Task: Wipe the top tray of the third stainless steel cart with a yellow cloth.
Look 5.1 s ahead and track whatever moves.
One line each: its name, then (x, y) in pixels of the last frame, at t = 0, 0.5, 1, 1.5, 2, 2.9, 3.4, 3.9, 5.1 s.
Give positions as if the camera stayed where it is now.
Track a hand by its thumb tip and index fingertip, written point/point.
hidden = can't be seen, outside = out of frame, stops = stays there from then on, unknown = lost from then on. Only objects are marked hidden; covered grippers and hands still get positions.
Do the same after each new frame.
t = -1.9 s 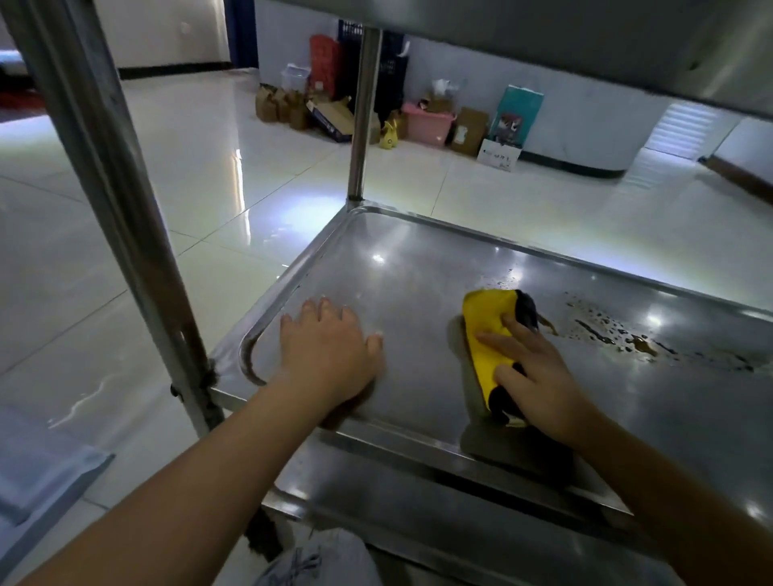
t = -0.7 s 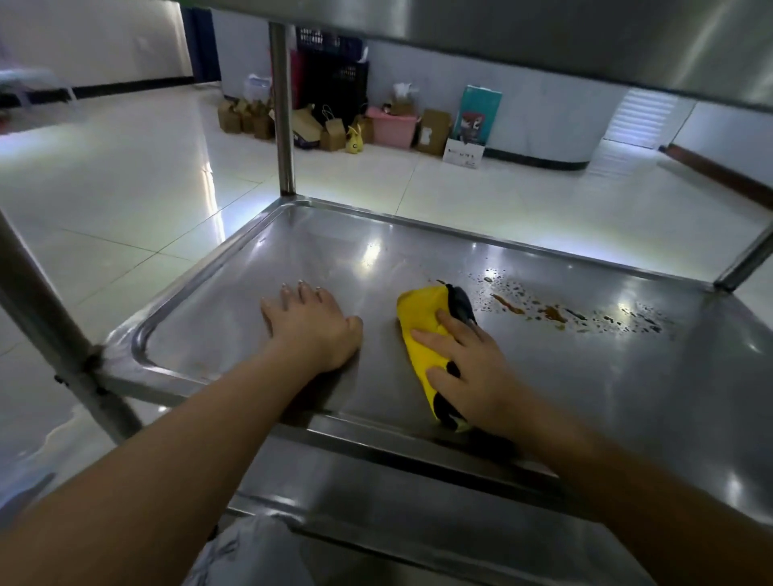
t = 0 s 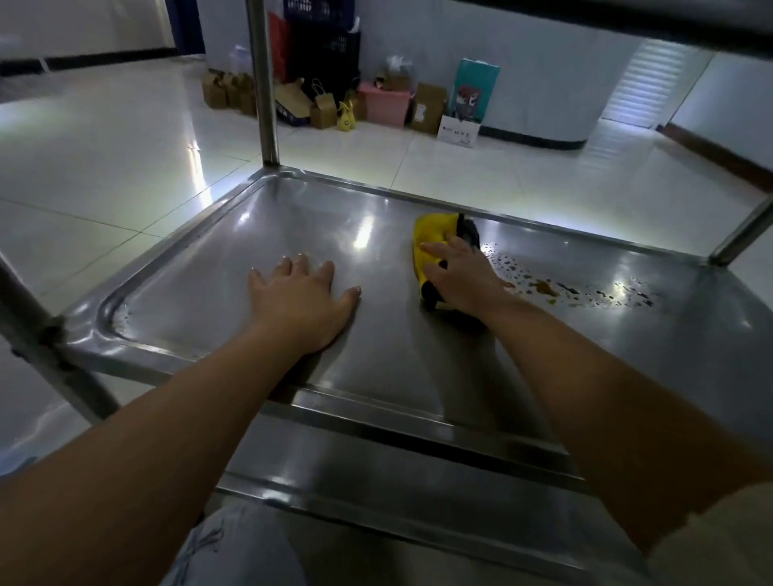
yellow cloth with black trim: (443, 254) (464, 284) (504, 284) (491, 292) (514, 303) (741, 348) (603, 323) (662, 322) (506, 258)
left hand: (356, 287)/(329, 262) (391, 299)/(369, 274) (429, 311)/(401, 276) (475, 330)/(443, 284) (470, 324)/(445, 284) (488, 326)/(457, 292) (487, 323)/(448, 288) (481, 320)/(450, 285) (486, 320)/(449, 281)
right hand: (424, 262)/(418, 242) (451, 295)/(443, 268) (489, 294)/(480, 270) (475, 309)/(467, 276) (508, 324)/(491, 292) (719, 352)/(705, 330) (599, 342)/(579, 315) (640, 332)/(630, 305) (500, 281)/(479, 262)

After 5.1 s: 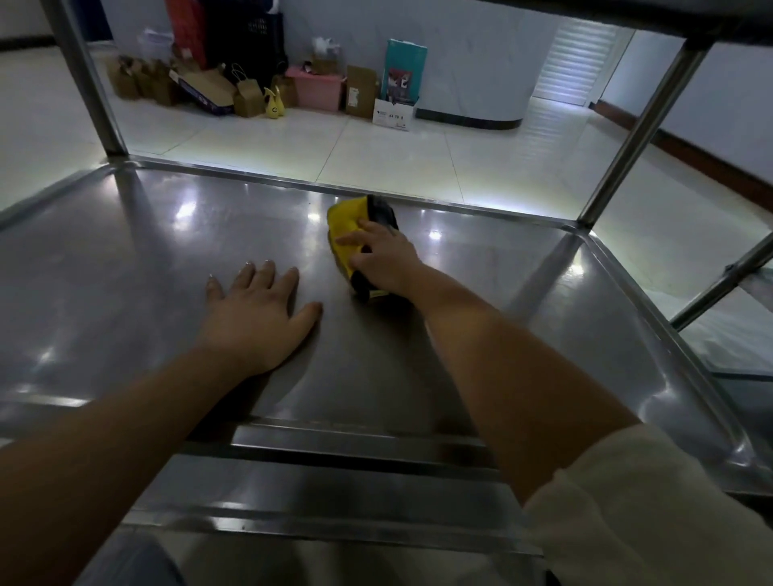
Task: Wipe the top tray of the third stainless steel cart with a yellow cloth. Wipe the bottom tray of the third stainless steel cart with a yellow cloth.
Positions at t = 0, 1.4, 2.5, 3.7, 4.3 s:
yellow cloth with black trim: (359, 236) (435, 284) (308, 331) hidden hidden
left hand: (316, 301)/(293, 264) (224, 324)/(222, 286) (202, 331)/(198, 316) outside unknown
right hand: (352, 259)/(334, 242) (389, 299)/(400, 277) (316, 364)/(295, 339) unknown

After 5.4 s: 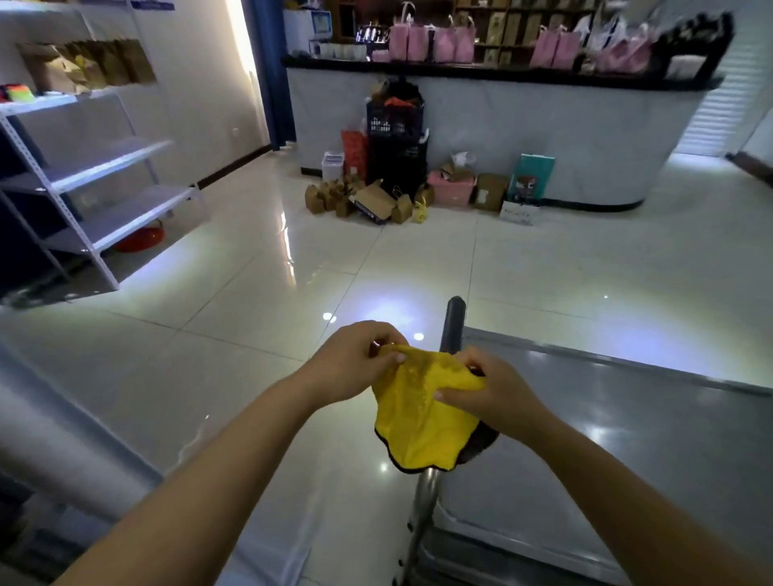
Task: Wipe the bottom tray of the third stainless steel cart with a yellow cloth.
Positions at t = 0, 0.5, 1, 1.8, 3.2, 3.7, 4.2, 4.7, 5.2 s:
yellow cloth with black trim: (423, 407) (473, 329) (485, 303) (489, 255) (536, 212) (614, 217) (643, 278) (597, 344) (587, 434)
left hand: (402, 350)/(409, 351) (457, 295)/(462, 293) (489, 275)/(490, 276) (489, 232)/(479, 237) (534, 202)/(543, 203) (623, 214)/(622, 217) (678, 261)/(697, 275) (661, 338)/(672, 356) (649, 454)/(656, 466)
right hand: (431, 393)/(450, 376) (485, 325)/(498, 314) (509, 303)/(515, 303) (508, 248)/(513, 258) (551, 210)/(548, 207) (626, 210)/(642, 221) (648, 275)/(650, 287) (601, 345)/(597, 350) (587, 427)/(587, 427)

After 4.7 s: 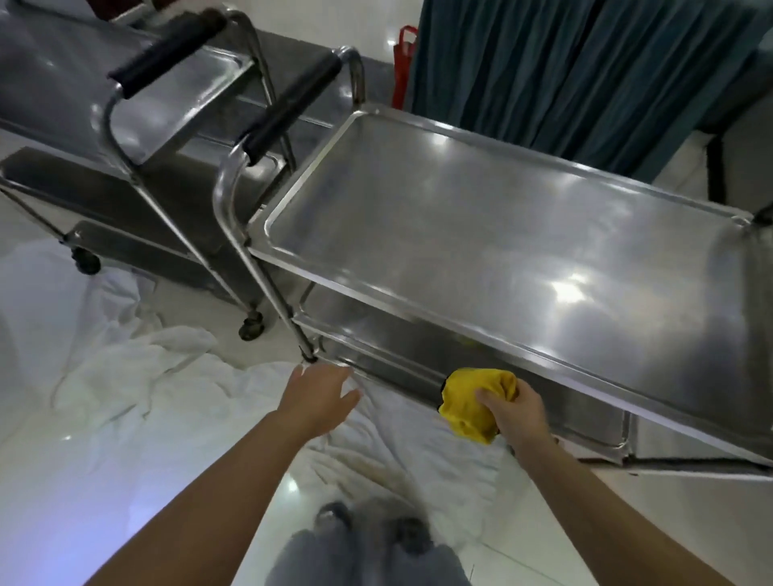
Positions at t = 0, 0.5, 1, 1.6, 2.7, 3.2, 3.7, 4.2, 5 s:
yellow cloth with black trim: (476, 402) (457, 350) (479, 343) (428, 318) (508, 302) (401, 321) (364, 270) (363, 281) (396, 321)
left hand: (360, 386)/(353, 363) (384, 329)/(381, 322) (386, 322)/(383, 307) (381, 314)/(376, 305) (375, 318)/(372, 301) (355, 320)/(352, 307) (351, 316)/(339, 290) (336, 300)/(336, 290) (356, 312)/(353, 291)
right hand: (475, 394)/(488, 385) (440, 367)/(448, 360) (461, 357)/(478, 343) (419, 326)/(428, 319) (490, 301)/(503, 289) (399, 335)/(396, 311) (347, 280)/(347, 262) (352, 290)/(349, 275) (384, 333)/(382, 315)

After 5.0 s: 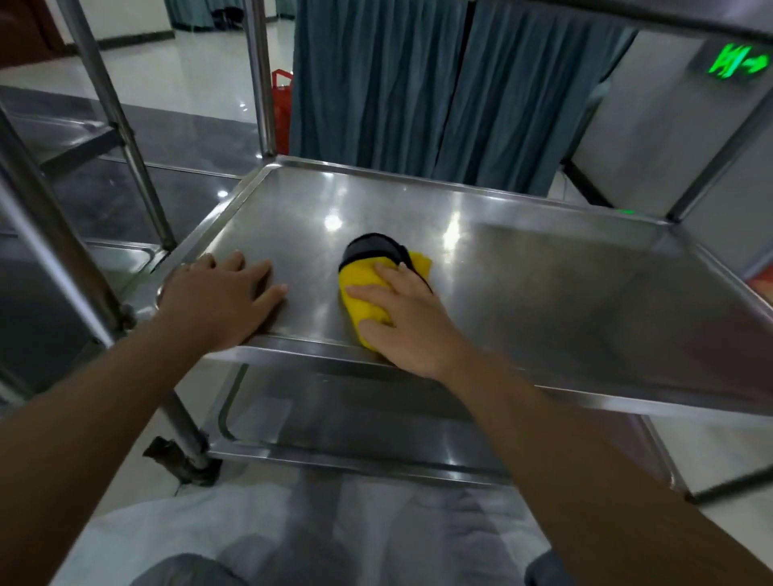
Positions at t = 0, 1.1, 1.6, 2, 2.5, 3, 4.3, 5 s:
yellow cloth with black trim: (379, 286) outside (750, 350) (690, 300) (729, 373) (538, 492) (409, 402) (340, 390)
left hand: (285, 283)/(266, 266) (486, 332)/(477, 297) (583, 344)/(548, 321) (586, 340)/(551, 314) (614, 372)/(614, 339) (476, 485)/(475, 463) (363, 447)/(320, 417) (315, 457)/(254, 414)
right hand: (358, 321)/(343, 284) (754, 371)/(741, 349) (745, 373)/(728, 340) (664, 306)/(652, 290) (725, 411)/(726, 370) (565, 536)/(537, 519) (393, 421)/(389, 408) (328, 407)/(325, 381)

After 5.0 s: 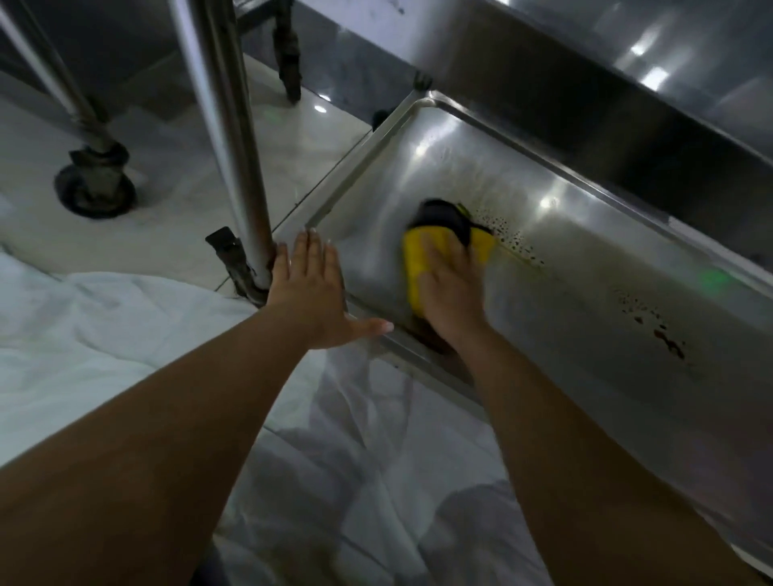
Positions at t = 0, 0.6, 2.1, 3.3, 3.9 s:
yellow cloth with black trim: (444, 254) (537, 304) outside (759, 535) hidden
left hand: (391, 319)/(327, 235) (396, 322)/(325, 235) (586, 386)/(519, 301) (641, 467)/(602, 395) unknown
right hand: (421, 268)/(427, 234) (513, 315)/(528, 286) (757, 473)/(772, 438) (770, 580)/(769, 521) unknown

